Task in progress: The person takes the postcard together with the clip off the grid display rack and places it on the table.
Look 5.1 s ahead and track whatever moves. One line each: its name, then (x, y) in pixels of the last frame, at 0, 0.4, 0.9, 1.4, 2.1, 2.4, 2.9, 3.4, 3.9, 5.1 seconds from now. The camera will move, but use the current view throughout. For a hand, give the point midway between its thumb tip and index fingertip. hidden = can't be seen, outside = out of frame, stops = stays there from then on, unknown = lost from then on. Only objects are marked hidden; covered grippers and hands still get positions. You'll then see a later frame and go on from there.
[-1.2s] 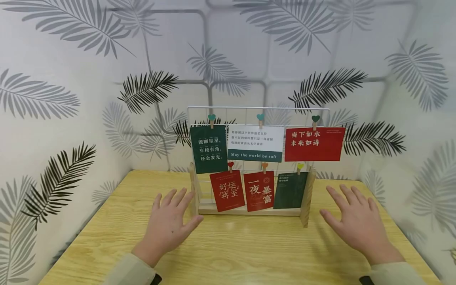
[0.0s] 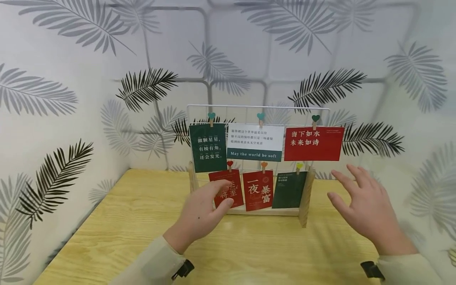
left hand: (233, 187) (250, 180) (265, 173) (276, 168) (282, 162) (281, 159) (282, 154) (284, 152) (286, 150) (286, 149)
right hand: (324, 179) (325, 172) (325, 162) (325, 153) (324, 147) (326, 140) (323, 128) (314, 121) (308, 120) (309, 118)

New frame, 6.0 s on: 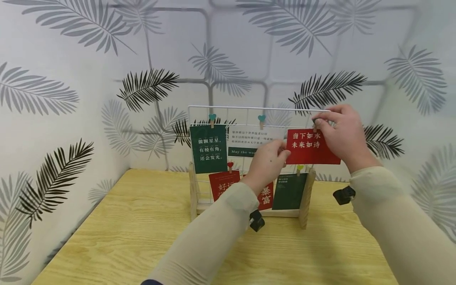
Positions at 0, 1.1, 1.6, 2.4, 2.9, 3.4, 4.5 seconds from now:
red landscape postcard with white text: (314, 146) (313, 148) (312, 153) (307, 165) (300, 176) (291, 194) (280, 218)
dark green heart clip: (316, 124) (318, 123) (324, 122) (329, 136) (327, 150) (328, 171) (329, 207)
left hand: (287, 151) (286, 152) (283, 156) (279, 167) (274, 178) (267, 193) (257, 215)
right hand: (310, 121) (314, 118) (322, 116) (325, 131) (324, 145) (323, 165) (323, 197)

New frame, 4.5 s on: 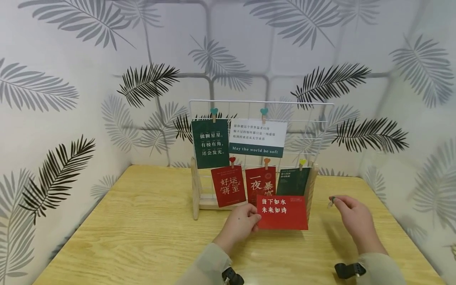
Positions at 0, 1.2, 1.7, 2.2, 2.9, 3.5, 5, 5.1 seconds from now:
red landscape postcard with white text: (282, 213) (282, 225) (282, 225) (281, 226) stops
dark green heart clip: (331, 202) (325, 216) (323, 218) (324, 221) (324, 221) (324, 221) (327, 225) (327, 225)
left hand: (259, 210) (260, 219) (260, 220) (260, 219) (260, 219) (259, 218) (257, 208) (257, 206)
right hand: (325, 192) (320, 206) (319, 207) (318, 209) (318, 210) (318, 209) (319, 195) (319, 194)

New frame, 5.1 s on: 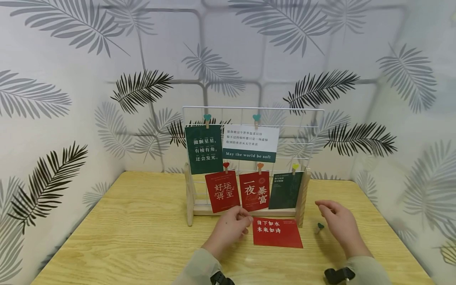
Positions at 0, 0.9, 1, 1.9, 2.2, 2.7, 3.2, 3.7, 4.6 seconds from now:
left hand: (251, 211) (247, 198) (247, 197) (233, 177) (230, 170) (228, 161) (228, 154) (227, 148) (227, 146)
right hand: (312, 197) (306, 190) (304, 188) (292, 172) (292, 164) (286, 151) (274, 137) (262, 126) (255, 120)

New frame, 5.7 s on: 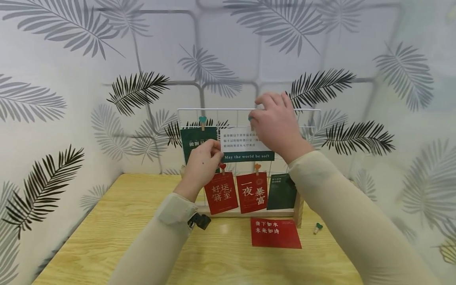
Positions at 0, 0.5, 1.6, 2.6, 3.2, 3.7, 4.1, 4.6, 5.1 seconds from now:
white and teal postcard: (247, 144) (247, 144) (247, 150) (254, 173) (258, 189) (265, 208) (271, 225) (275, 237) (274, 248)
teal heart clip: (252, 123) (252, 123) (254, 123) (275, 142) (286, 161) (296, 177) (304, 188) (310, 200) (316, 212)
left hand: (224, 149) (225, 148) (224, 153) (230, 176) (234, 190) (240, 206) (246, 220) (250, 230) (250, 238)
right hand: (251, 119) (252, 121) (255, 118) (276, 139) (285, 158) (296, 171) (302, 182) (307, 192) (310, 204)

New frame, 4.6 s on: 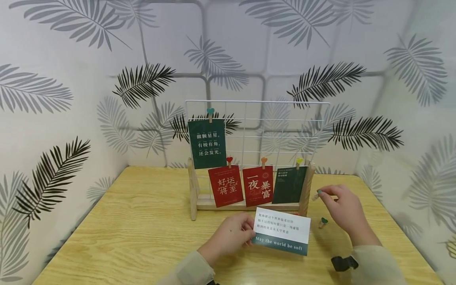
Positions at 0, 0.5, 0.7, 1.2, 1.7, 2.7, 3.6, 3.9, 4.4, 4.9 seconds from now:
white and teal postcard: (281, 231) (280, 242) (280, 248) (284, 259) (287, 262) stops
teal heart clip: (317, 195) (322, 207) (324, 215) (329, 226) stops
left hand: (255, 224) (255, 232) (255, 234) (259, 245) (261, 248) (261, 250) (254, 223) (251, 215) (243, 204) (237, 199)
right hand: (313, 187) (316, 199) (318, 206) (322, 216) (323, 214) (323, 212) (314, 195) (309, 191) (298, 187) (289, 182)

